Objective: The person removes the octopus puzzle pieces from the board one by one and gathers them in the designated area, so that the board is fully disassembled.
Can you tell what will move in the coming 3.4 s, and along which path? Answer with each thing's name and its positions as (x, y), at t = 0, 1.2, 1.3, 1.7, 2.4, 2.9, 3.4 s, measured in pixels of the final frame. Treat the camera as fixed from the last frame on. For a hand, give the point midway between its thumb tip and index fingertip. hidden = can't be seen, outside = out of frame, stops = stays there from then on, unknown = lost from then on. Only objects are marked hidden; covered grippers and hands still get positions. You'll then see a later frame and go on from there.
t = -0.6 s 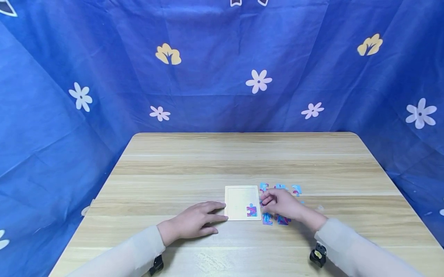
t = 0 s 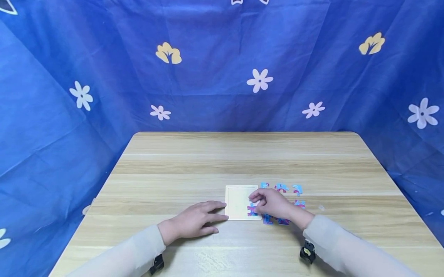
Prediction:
blue and magenta octopus puzzle piece: (252, 211) (251, 209) (252, 209) (258, 203) (277, 204) (288, 214) hidden
right hand: (240, 206) (240, 207) (240, 206) (247, 199) (265, 200) (276, 209) unknown

